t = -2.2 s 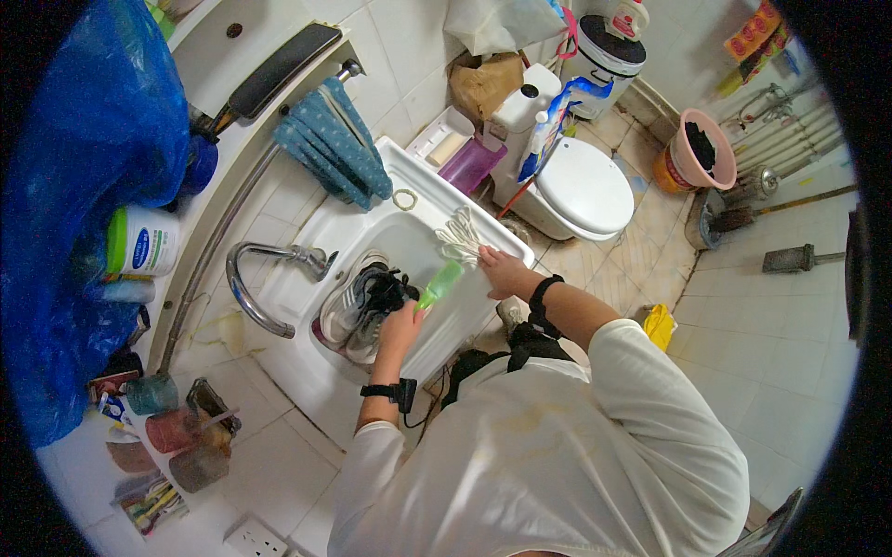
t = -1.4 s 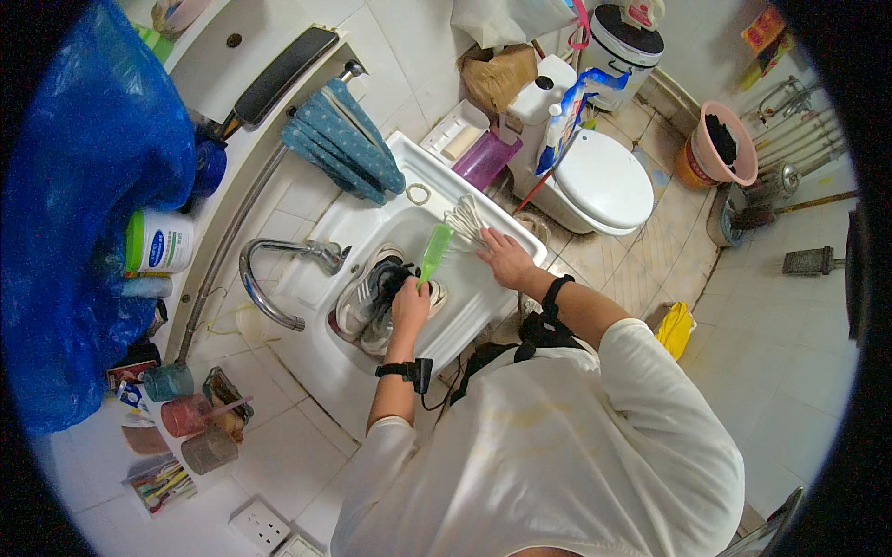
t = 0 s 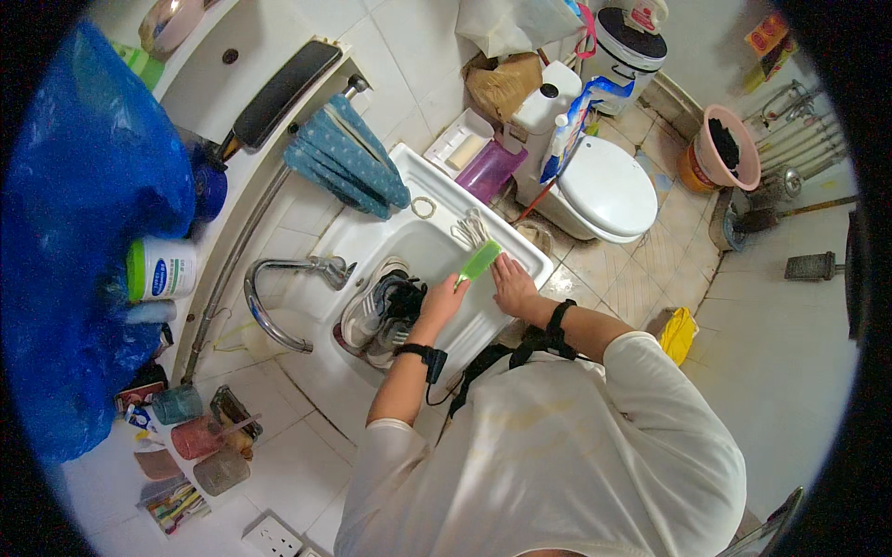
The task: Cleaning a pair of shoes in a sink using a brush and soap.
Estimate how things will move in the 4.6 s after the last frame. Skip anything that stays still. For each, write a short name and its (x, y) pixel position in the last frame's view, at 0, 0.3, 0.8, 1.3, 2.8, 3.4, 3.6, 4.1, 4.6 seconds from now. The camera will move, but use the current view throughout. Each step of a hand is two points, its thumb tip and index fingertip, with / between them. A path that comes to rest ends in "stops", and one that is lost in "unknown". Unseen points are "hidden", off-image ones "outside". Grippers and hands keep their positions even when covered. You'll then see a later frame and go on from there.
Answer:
green scrub brush: (471, 269) (462, 248) (483, 251) (473, 258) (495, 269) (476, 260) (466, 258) (458, 249) (475, 255)
bunch of white shoelaces: (472, 234) (479, 247) (474, 231) (469, 235) (475, 243) (472, 240) (486, 251) (478, 248) (467, 235)
left hand: (463, 284)/(457, 282) (458, 265)/(450, 267) (466, 261)/(458, 263) (457, 267)/(449, 270) (480, 281)/(470, 282) (469, 277)/(457, 278) (457, 272)/(445, 276) (452, 263)/(442, 266) (464, 268)/(453, 272)
right hand: (500, 288)/(497, 262) (500, 301)/(497, 261) (505, 301)/(499, 260) (504, 301)/(500, 260) (502, 305)/(499, 286) (527, 316)/(524, 309) (509, 295)/(503, 271) (494, 297)/(497, 263) (498, 296)/(498, 267)

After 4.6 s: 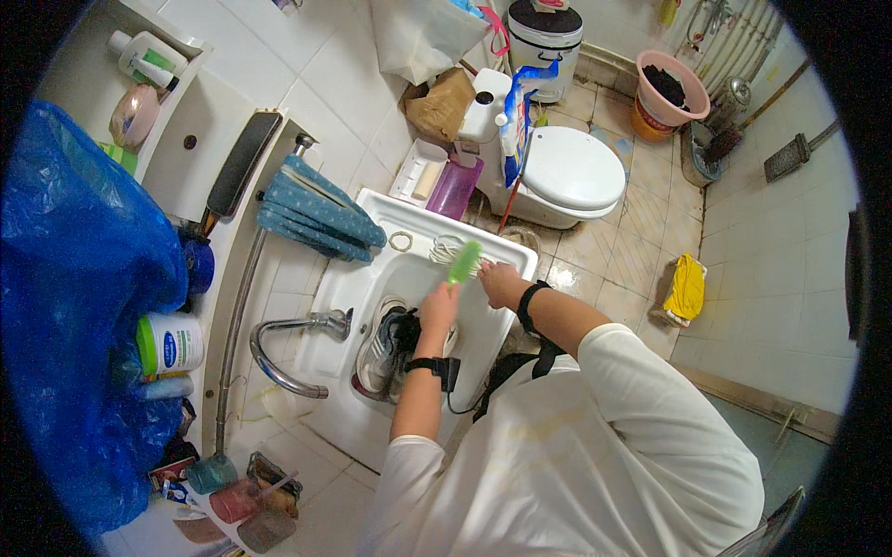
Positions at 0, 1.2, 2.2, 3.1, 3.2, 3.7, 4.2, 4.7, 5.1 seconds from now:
green scrub brush: (461, 267) (440, 266) (434, 266) (465, 275) (426, 271) (461, 273) (457, 277) (433, 263) (434, 257)
left hand: (454, 283)/(446, 290) (445, 285)/(435, 290) (440, 284)/(431, 290) (452, 286)/(443, 293) (427, 289)/(421, 299) (453, 288)/(446, 299) (452, 294)/(444, 301) (435, 281)/(427, 289) (437, 274)/(430, 283)

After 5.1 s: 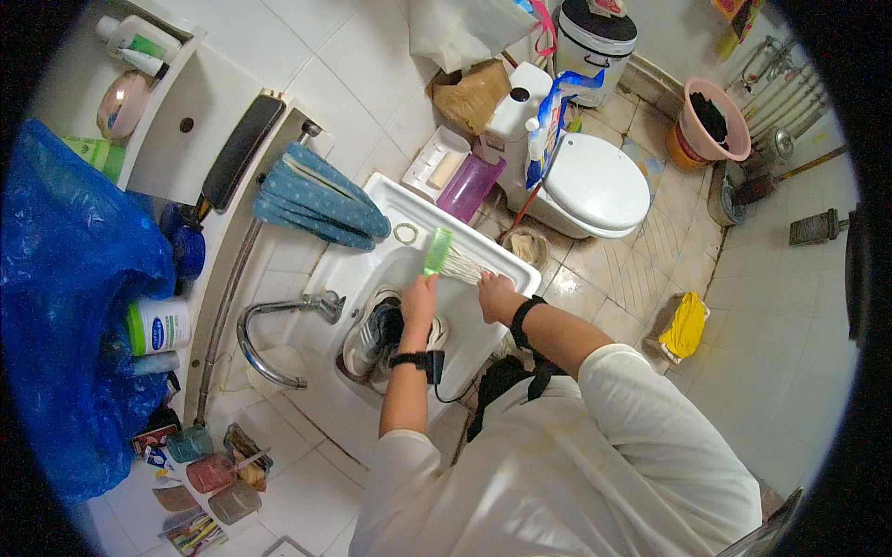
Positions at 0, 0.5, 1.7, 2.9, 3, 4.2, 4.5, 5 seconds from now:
green scrub brush: (435, 256) (442, 271) (464, 284) (445, 265) (468, 272) (431, 267) (440, 269) (464, 269)
left hand: (434, 275)/(427, 281) (442, 290)/(433, 298) (445, 298)/(436, 303) (444, 285)/(433, 292) (460, 291)/(447, 296) (429, 287)/(422, 290) (437, 286)/(429, 293) (449, 284)/(439, 289)

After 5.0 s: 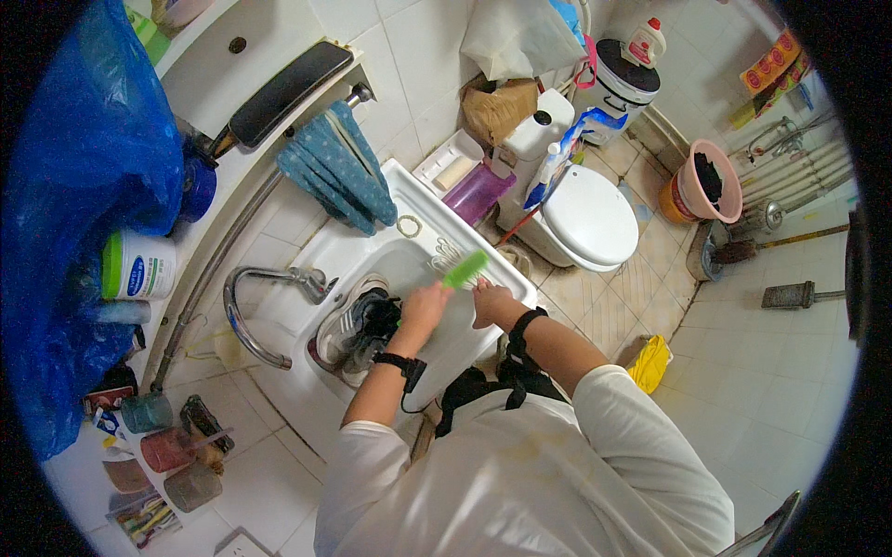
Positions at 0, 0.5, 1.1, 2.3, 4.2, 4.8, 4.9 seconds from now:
green scrub brush: (460, 273) (403, 270) (399, 317) (406, 307) (441, 271) (428, 258) (431, 260)
left hand: (442, 285)/(430, 289) (399, 290)/(392, 299) (396, 337)/(393, 346) (404, 327)/(398, 331) (446, 283)/(431, 289) (433, 267)/(417, 275) (433, 268)/(415, 277)
right hand: (481, 321)/(478, 287) (478, 298)/(482, 290) (459, 269)/(465, 264) (472, 279)/(466, 269) (486, 319)/(469, 285) stops

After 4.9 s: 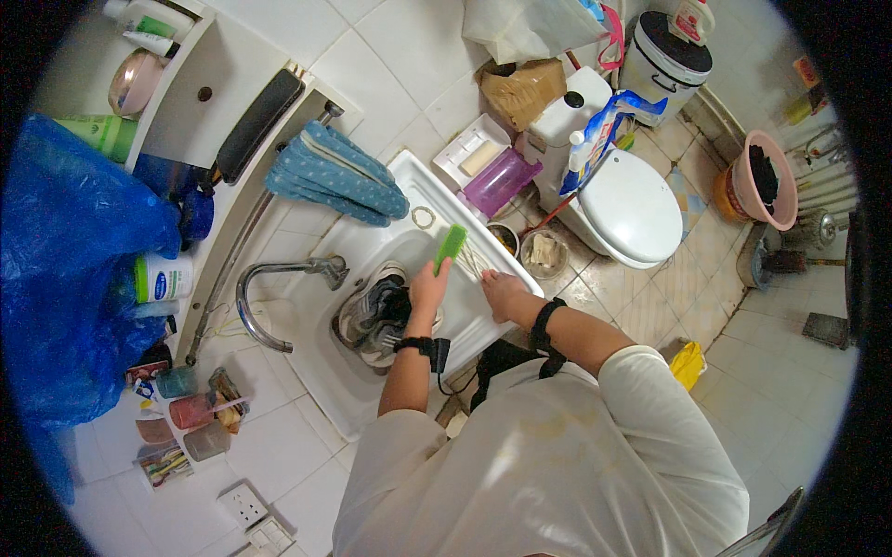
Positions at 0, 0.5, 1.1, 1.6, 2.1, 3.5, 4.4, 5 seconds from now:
green scrub brush: (447, 251) (453, 258) (439, 246) (459, 262) (461, 268) (450, 254) (455, 267) (467, 279)
left hand: (446, 260)/(433, 266) (466, 269)/(448, 273) (451, 256)/(433, 262) (462, 262)/(445, 267) (475, 276)/(459, 276) (458, 258)/(446, 264) (464, 273)/(450, 275) (466, 280)/(450, 280)

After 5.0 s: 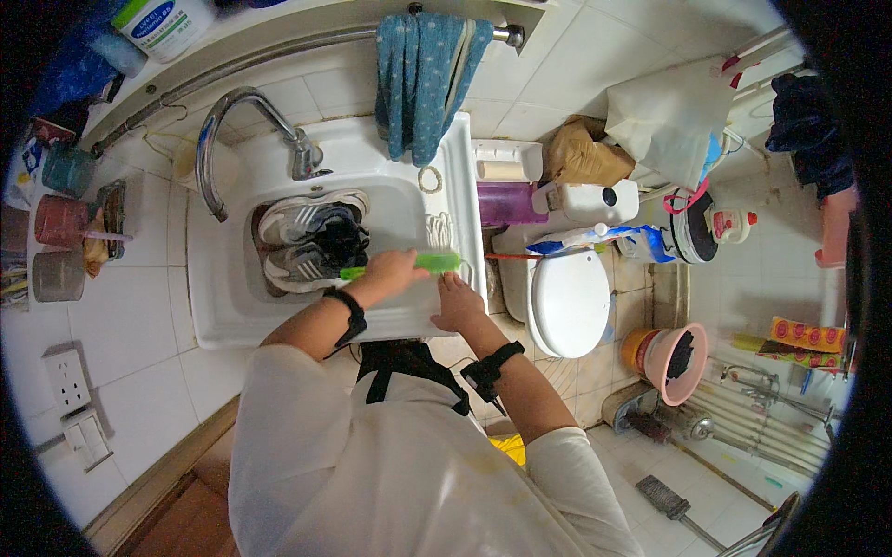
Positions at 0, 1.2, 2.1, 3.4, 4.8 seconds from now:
green scrub brush: (426, 263) (435, 270) (436, 239) (438, 244) (258, 361)
left hand: (426, 264)/(409, 252) (435, 271)/(419, 258) (433, 249)/(415, 238) (433, 249)/(415, 244) (267, 371)/(254, 365)

